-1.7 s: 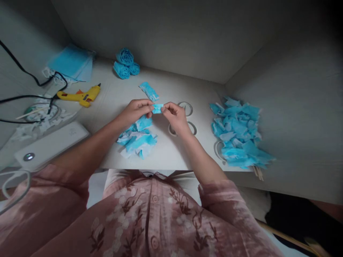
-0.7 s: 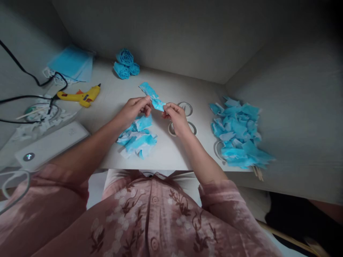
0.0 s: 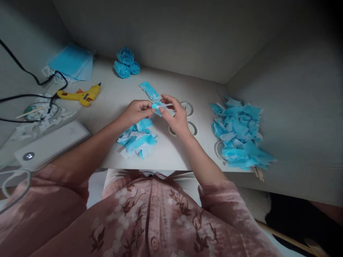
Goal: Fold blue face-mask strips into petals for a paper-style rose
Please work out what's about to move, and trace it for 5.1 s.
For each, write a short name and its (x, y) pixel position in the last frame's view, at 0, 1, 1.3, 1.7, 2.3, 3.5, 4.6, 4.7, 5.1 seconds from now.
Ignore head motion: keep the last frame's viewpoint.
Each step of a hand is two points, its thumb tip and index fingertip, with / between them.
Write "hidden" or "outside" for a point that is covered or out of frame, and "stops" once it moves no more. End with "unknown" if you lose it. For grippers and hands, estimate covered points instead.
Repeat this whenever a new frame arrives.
small blue face-mask strip: (158, 107) (158, 112) (155, 113) (155, 112) (155, 108) (157, 114) (157, 104) stops
left hand: (157, 111)/(150, 115) (158, 109)/(157, 111) (156, 108)/(153, 111) (153, 104)/(150, 112) (153, 102)/(152, 106) (157, 109)/(154, 112) (155, 103)/(154, 107) (156, 103)/(154, 107) (157, 105)/(154, 107)
right hand: (158, 107)/(159, 99) (161, 105)/(161, 107) (160, 109)/(158, 107) (164, 109)/(155, 107) (164, 102)/(159, 98) (158, 107)/(160, 112) (157, 109)/(159, 110) (158, 108)/(160, 110) (156, 109)/(160, 98)

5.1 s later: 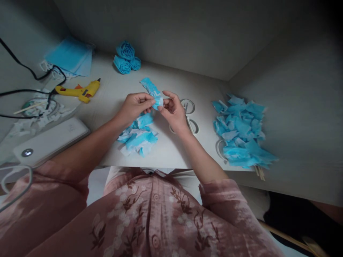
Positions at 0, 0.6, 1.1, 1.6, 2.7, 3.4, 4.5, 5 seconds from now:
left hand: (158, 102)/(154, 104) (159, 96)/(155, 106) (159, 100)/(154, 108) (158, 101)/(154, 110) (155, 95)/(152, 107) (156, 105)/(153, 106) stops

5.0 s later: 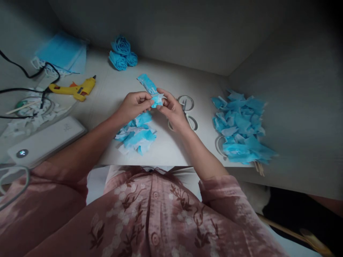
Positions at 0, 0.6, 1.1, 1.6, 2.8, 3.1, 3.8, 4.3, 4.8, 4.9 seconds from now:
right hand: (154, 103)/(156, 89) (155, 103)/(158, 105) (155, 103)/(154, 100) (152, 105)/(154, 101) (159, 103)/(154, 103) (159, 102)/(154, 102) (159, 102)/(153, 101) (158, 98)/(159, 104) stops

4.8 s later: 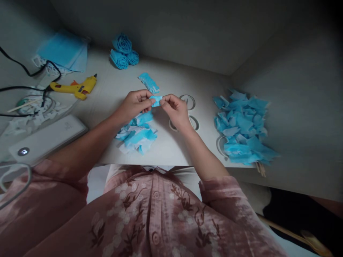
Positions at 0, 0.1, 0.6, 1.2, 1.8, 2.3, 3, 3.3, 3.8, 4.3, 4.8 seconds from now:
small blue face-mask strip: (156, 101) (155, 101) (155, 103) (154, 97) (152, 94) (155, 101) (156, 104) (156, 103) (156, 104) (160, 104) (159, 101)
right hand: (160, 100)/(161, 105) (160, 100)/(160, 106) (160, 98)/(161, 106) (193, 98)/(188, 96) (185, 104)/(181, 104) (171, 99)/(166, 99) (163, 106)/(157, 106) (162, 106)/(156, 106) (164, 107)/(159, 94) (164, 103)/(162, 91) (164, 102)/(161, 89)

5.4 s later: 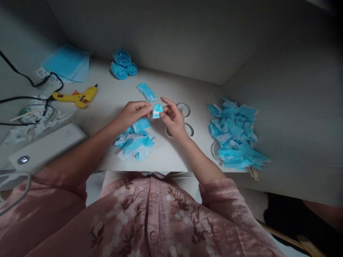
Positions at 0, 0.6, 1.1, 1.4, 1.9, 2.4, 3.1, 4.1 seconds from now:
left hand: (155, 109)/(150, 115) (155, 117)/(150, 118) (154, 114)/(151, 115) (153, 113)/(150, 115) (154, 113)/(151, 115) (154, 111)/(151, 115) (153, 116)/(154, 117) (154, 113)/(155, 109)
right hand: (159, 113)/(159, 98) (158, 114)/(156, 100) (162, 113)/(159, 101) (159, 117)/(157, 116) (161, 113)/(158, 107) (156, 116)/(155, 104) (155, 115)/(156, 104) (156, 113)/(156, 102)

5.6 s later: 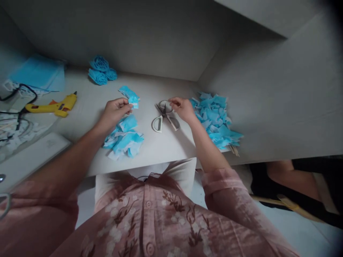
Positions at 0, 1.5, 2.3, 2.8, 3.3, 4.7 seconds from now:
small blue face-mask strip: (134, 104) (138, 105) (140, 108) (141, 110) (142, 112) (141, 113)
left hand: (135, 105)/(130, 108) (137, 107)/(132, 111) (139, 109)/(136, 113) (139, 112)/(137, 115) (140, 113)/(137, 116) (140, 112)/(139, 117)
right hand: (171, 104)/(167, 101) (167, 100)/(167, 104) (148, 107)/(150, 109) (148, 109)/(147, 110) (146, 111)/(146, 97) (155, 105)/(153, 90)

